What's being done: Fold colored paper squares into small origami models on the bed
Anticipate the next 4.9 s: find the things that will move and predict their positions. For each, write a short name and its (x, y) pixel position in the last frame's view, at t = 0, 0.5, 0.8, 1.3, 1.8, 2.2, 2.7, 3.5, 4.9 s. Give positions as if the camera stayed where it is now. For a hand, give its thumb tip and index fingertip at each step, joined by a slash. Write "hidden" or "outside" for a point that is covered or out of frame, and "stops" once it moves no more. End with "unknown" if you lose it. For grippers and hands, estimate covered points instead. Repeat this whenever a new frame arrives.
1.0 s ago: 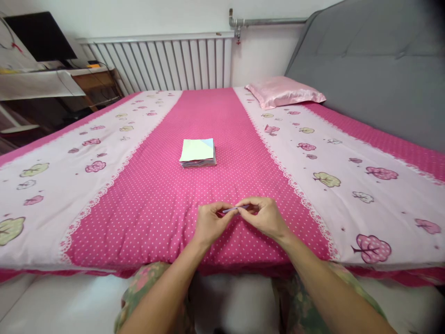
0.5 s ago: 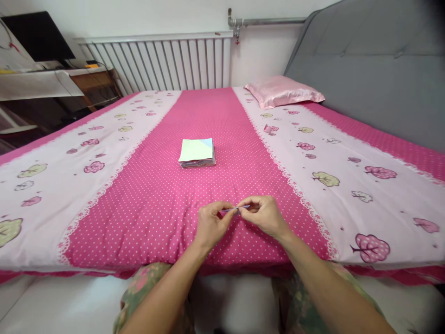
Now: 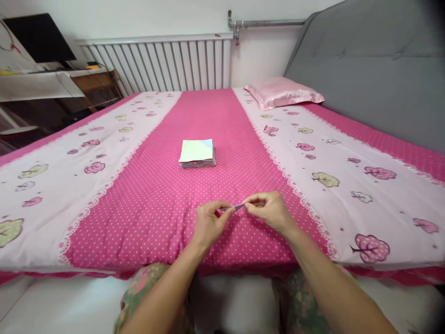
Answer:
left hand: (235, 209)/(234, 210) (232, 208)/(232, 208) (235, 211)/(235, 210) (232, 216)/(233, 216) (227, 214)/(229, 214) (225, 206)/(227, 203) (239, 216)/(244, 210) (240, 213)/(241, 203) (240, 211)/(228, 193)
right hand: (245, 207)/(242, 205) (243, 210)/(238, 198) (238, 210)/(235, 208) (238, 214)/(236, 217) (243, 210)/(240, 212) (241, 209)/(239, 210) (238, 216)/(235, 208) (238, 211)/(232, 194) (237, 206)/(237, 196)

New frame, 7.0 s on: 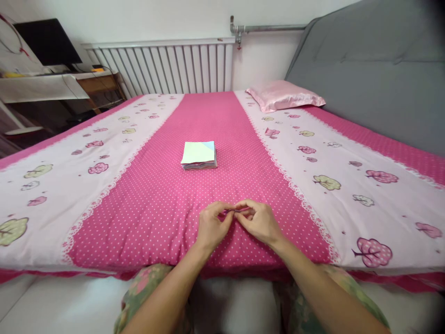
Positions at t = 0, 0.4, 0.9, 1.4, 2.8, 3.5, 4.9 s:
right hand: (237, 213)/(233, 209) (238, 210)/(235, 210) (237, 211)/(235, 211) (235, 213)/(234, 212) (243, 208)/(241, 207) (246, 213)/(237, 213) (239, 214)/(234, 212)

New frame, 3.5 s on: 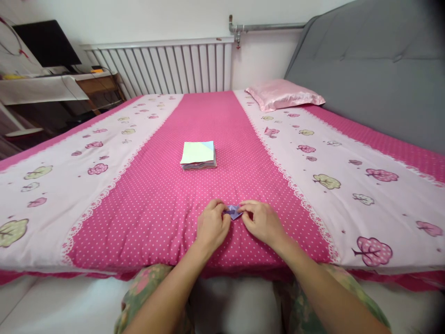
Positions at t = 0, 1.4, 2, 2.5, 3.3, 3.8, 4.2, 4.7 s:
left hand: (224, 214)/(230, 212) (229, 216)/(232, 215) (229, 216)/(232, 215) (230, 208)/(224, 195) (232, 206)/(234, 205) (229, 204)/(229, 205) (230, 207)/(228, 207) (230, 209)/(228, 207)
right hand: (245, 213)/(236, 213) (238, 214)/(233, 212) (236, 214)/(232, 214) (238, 208)/(233, 205) (235, 211)/(230, 208) stops

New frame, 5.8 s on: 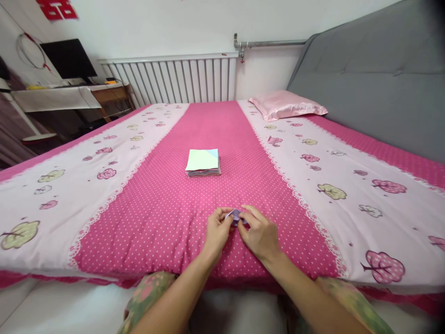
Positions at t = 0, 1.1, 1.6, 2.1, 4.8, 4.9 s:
small purple origami model: (235, 217) (234, 216) (236, 215) (235, 216) (298, 171) (304, 161)
left hand: (236, 215)/(235, 212) (238, 219)/(236, 211) (234, 217)/(232, 208) (229, 207)/(231, 209) unknown
right hand: (242, 220)/(239, 216) (241, 219)/(235, 217) (238, 219)/(236, 211) (237, 218)/(236, 209) (300, 172)/(299, 170) (304, 164)/(305, 163)

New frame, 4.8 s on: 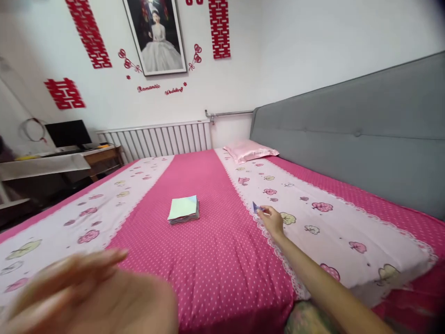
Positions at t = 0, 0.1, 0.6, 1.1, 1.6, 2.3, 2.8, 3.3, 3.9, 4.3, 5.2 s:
small purple origami model: (257, 209) (261, 200) (253, 182) (247, 178) stops
right hand: (259, 210)/(260, 208) (262, 202)/(264, 201) (253, 182)/(255, 182) (247, 180)/(248, 177) (247, 181)/(248, 177) (247, 181)/(248, 178) (247, 181)/(249, 178) (247, 176)/(251, 170) (223, 201)/(223, 193) unknown

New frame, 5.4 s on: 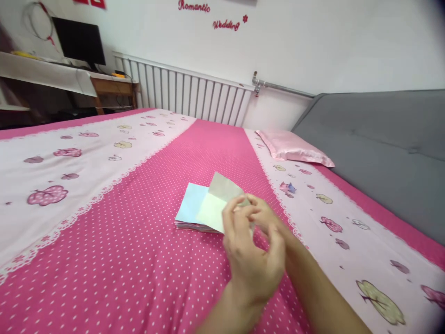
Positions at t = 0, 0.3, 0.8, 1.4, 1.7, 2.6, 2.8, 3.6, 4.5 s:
pale green paper square: (222, 204) (281, 244) (288, 258) (276, 253) stops
left hand: (266, 226)/(260, 209) (275, 222)/(262, 213) (285, 250)/(275, 245) (260, 246)/(254, 238) (285, 260)/(286, 241) (280, 273)/(276, 240) (282, 279)/(275, 239) (281, 262)/(258, 230) (271, 258)/(268, 236)
right hand: (249, 211)/(242, 202) (290, 243)/(277, 231) (296, 253)/(280, 239) (289, 235)/(287, 231) (287, 233)/(283, 229) (267, 257)/(260, 231) (267, 255)/(262, 230) (276, 241)/(284, 227) (270, 257)/(266, 232)

